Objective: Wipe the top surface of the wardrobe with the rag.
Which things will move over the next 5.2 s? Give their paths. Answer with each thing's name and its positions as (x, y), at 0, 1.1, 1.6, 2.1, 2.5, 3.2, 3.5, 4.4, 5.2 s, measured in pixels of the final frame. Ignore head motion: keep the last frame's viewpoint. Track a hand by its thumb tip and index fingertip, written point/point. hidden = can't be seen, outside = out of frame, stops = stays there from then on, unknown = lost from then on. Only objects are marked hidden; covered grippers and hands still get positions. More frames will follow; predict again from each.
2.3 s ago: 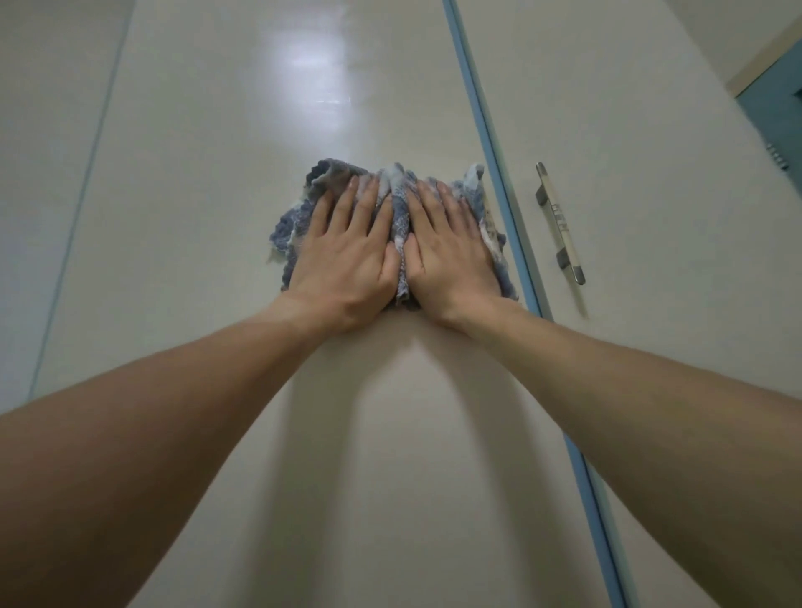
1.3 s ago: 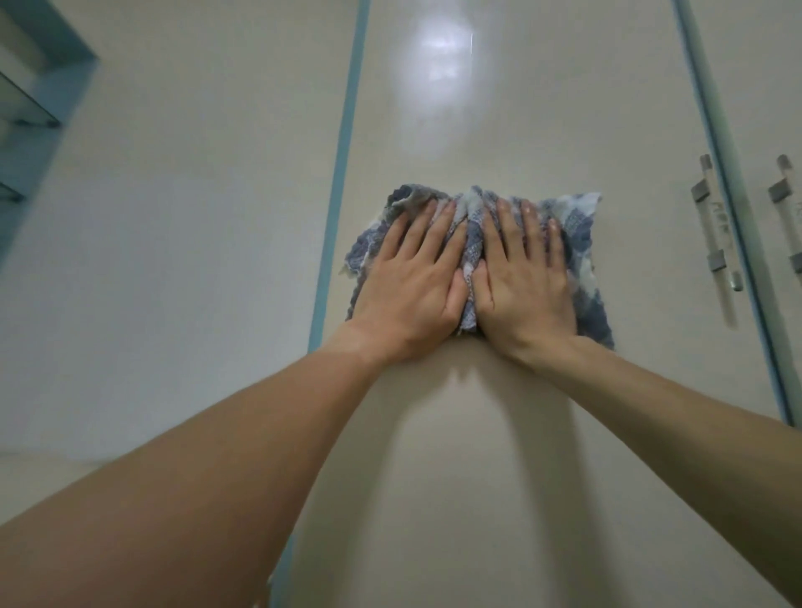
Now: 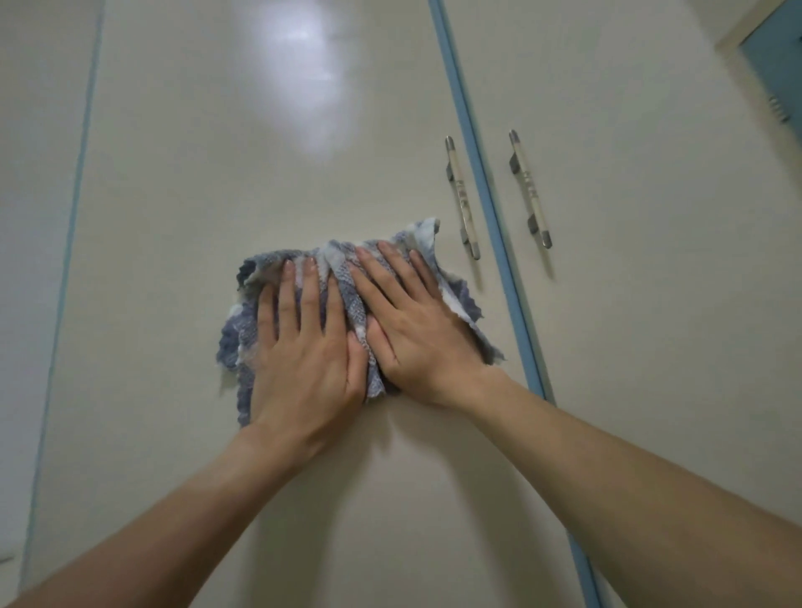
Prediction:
blue and white checkered rag: (351, 313) (364, 333) (223, 354) (146, 412) (248, 414) (441, 376) (466, 386) (209, 491) (221, 548)
left hand: (349, 326)/(323, 266) (341, 348)/(344, 289) (196, 372)/(199, 308) (133, 423)/(106, 358) (241, 426)/(210, 358) (440, 389)/(421, 320) (462, 402)/(447, 334) (188, 518)/(184, 432) (215, 563)/(170, 490)
right hand: (369, 312)/(355, 260) (368, 337)/(384, 276) (229, 355)/(239, 289) (153, 411)/(160, 342) (263, 414)/(254, 348) (453, 382)/(449, 322) (476, 394)/(479, 331) (216, 498)/(230, 412) (237, 535)/(226, 463)

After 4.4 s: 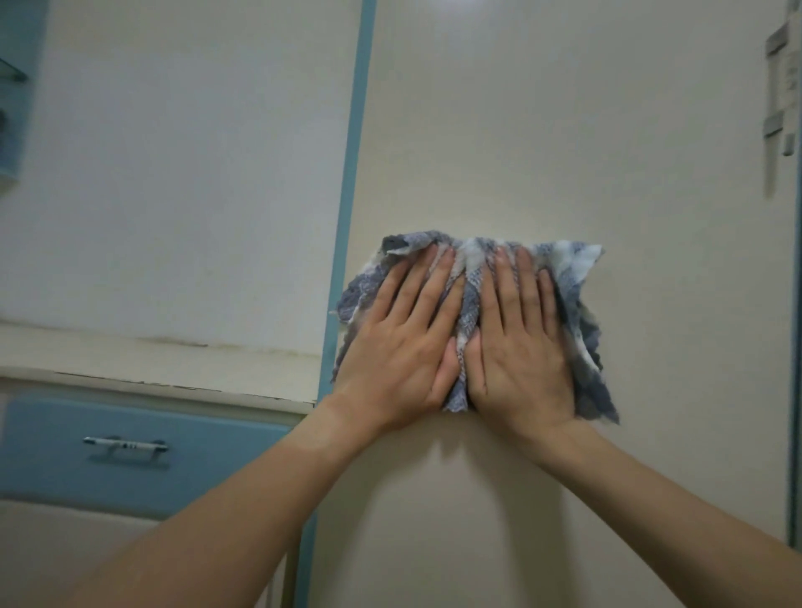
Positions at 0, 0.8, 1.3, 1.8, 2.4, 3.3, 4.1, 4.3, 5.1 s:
blue and white checkered rag: (471, 316) (477, 361) (644, 367) (715, 414) (535, 420) (464, 480) (713, 538) (719, 560) (434, 563)
left hand: (453, 331)/(456, 262) (472, 370)/(443, 306) (643, 380)/(618, 310) (716, 429)/(719, 355) (516, 433)/(526, 363) (456, 492)/(428, 423) (707, 556)/(700, 476) (703, 577)/(708, 496) (416, 577)/(420, 500)
right hand: (476, 323)/(496, 256) (491, 355)/(487, 298) (656, 371)/(661, 311) (718, 422)/(760, 363) (537, 428)/(571, 367) (474, 480)/(471, 417) (710, 546)/(736, 483) (706, 562)/(752, 508) (431, 573)/(460, 502)

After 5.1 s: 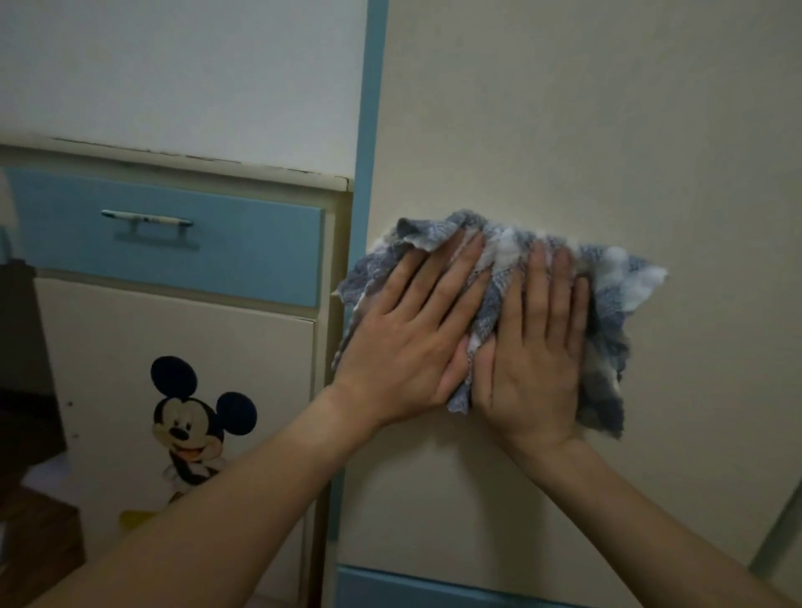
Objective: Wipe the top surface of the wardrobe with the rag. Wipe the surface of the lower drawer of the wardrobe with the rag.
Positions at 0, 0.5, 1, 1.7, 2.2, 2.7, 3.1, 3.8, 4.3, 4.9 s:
blue and white checkered rag: (494, 311) (468, 348) (664, 379) (763, 446) (566, 426) (431, 435) (512, 456) (712, 519) (595, 510) (406, 518)
left hand: (473, 325)/(482, 252) (458, 354)/(432, 287) (637, 394)/(633, 323) (738, 455)/(773, 391) (530, 435)/(556, 377) (422, 446)/(412, 386) (504, 470)/(491, 417) (700, 542)/(716, 484) (559, 521)/(590, 470) (393, 527)/(388, 476)
right hand: (490, 320)/(530, 251) (479, 348)/(480, 285) (684, 385)/(687, 326) (751, 439)/outside (559, 433)/(607, 385) (438, 440)/(447, 382) (515, 455)/(514, 403) (695, 530)/(756, 494) (581, 518)/(649, 495) (405, 524)/(414, 469)

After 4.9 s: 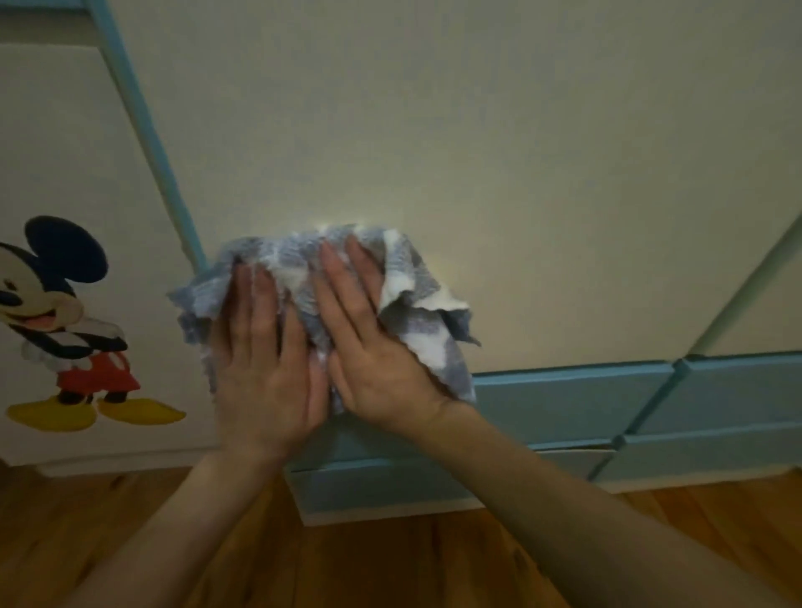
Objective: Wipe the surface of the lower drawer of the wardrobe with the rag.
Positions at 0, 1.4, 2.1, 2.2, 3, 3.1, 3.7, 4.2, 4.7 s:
blue and white checkered rag: (326, 313) (619, 355) (347, 411) (344, 407) (595, 394) (634, 393) (497, 419) (339, 425) (374, 454)
left hand: (315, 330)/(285, 261) (589, 377)/(610, 329) (293, 435)/(300, 393) (289, 440)/(293, 396) (568, 419)/(582, 386) (632, 424)/(638, 389) (485, 447)/(504, 408) (322, 444)/(329, 409) (350, 473)/(351, 447)
right hand: (330, 324)/(318, 239) (611, 354)/(670, 327) (349, 426)/(337, 382) (348, 428)/(330, 387) (607, 400)/(621, 370) (641, 396)/(661, 371) (519, 435)/(530, 397) (366, 448)/(362, 408) (403, 462)/(390, 444)

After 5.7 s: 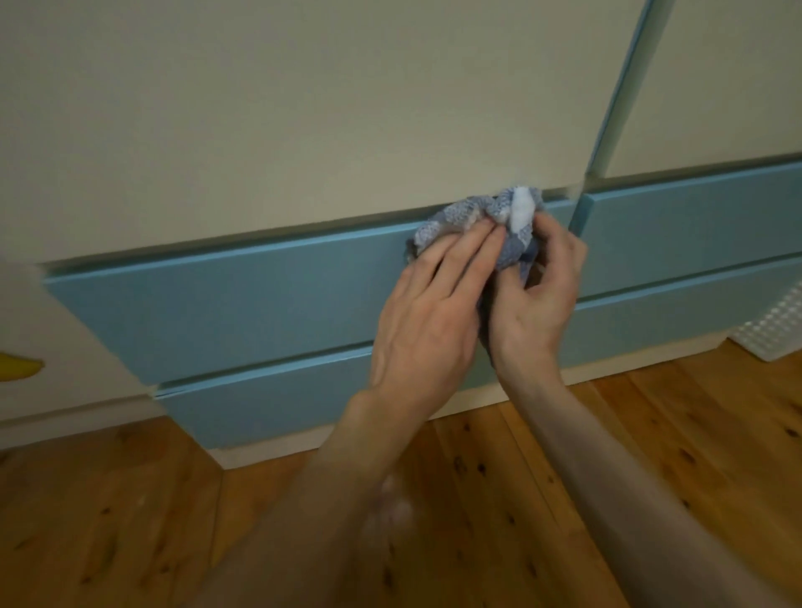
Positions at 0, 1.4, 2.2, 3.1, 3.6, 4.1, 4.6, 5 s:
blue and white checkered rag: (486, 236) (240, 394) (493, 341) (213, 424) (301, 406) (495, 352) (474, 374) (341, 412)
left hand: (474, 289)/(487, 228) (224, 423)/(224, 389) (481, 381)/(487, 333) (223, 470)/(220, 414) (304, 433)/(307, 385) (501, 392)/(514, 345) (462, 413)/(485, 365) (335, 439)/(359, 397)
right hand: (506, 245)/(520, 217) (294, 404)/(253, 375) (518, 355)/(511, 326) (234, 416)/(235, 405) (329, 391)/(323, 375) (506, 361)/(511, 350) (479, 383)/(494, 363) (350, 407)/(350, 397)

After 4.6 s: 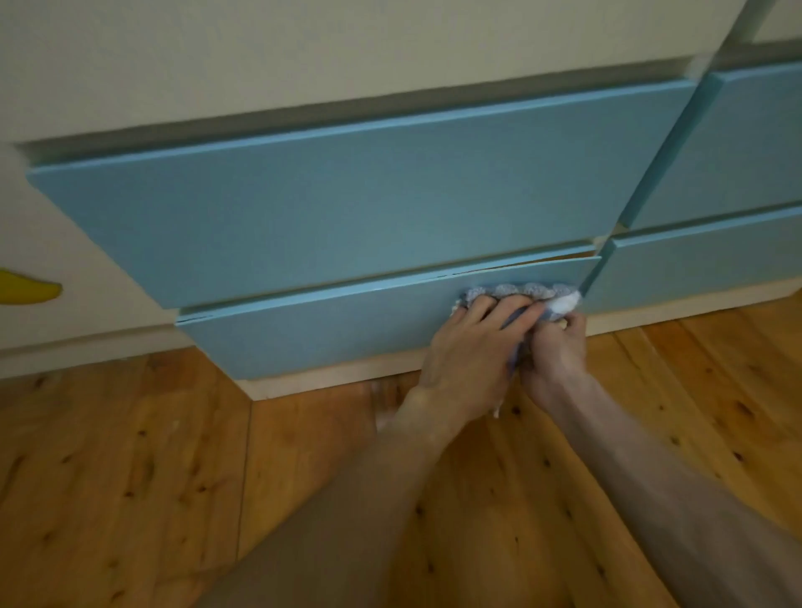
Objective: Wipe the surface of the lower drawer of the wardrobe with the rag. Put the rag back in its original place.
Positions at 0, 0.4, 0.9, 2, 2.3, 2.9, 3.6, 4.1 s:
blue and white checkered rag: (521, 313) (373, 348) (228, 352) (456, 312) (361, 326) hidden hidden hidden
left hand: (507, 354)/(537, 303) (369, 375)/(395, 332) (227, 367)/(233, 325) (431, 337)/(463, 290) (331, 317)/(384, 327) unknown
right hand: (525, 323)/(543, 302) (383, 343)/(382, 334) (239, 365)/(230, 340) (469, 304)/(477, 282) (404, 290)/(362, 257) outside unknown

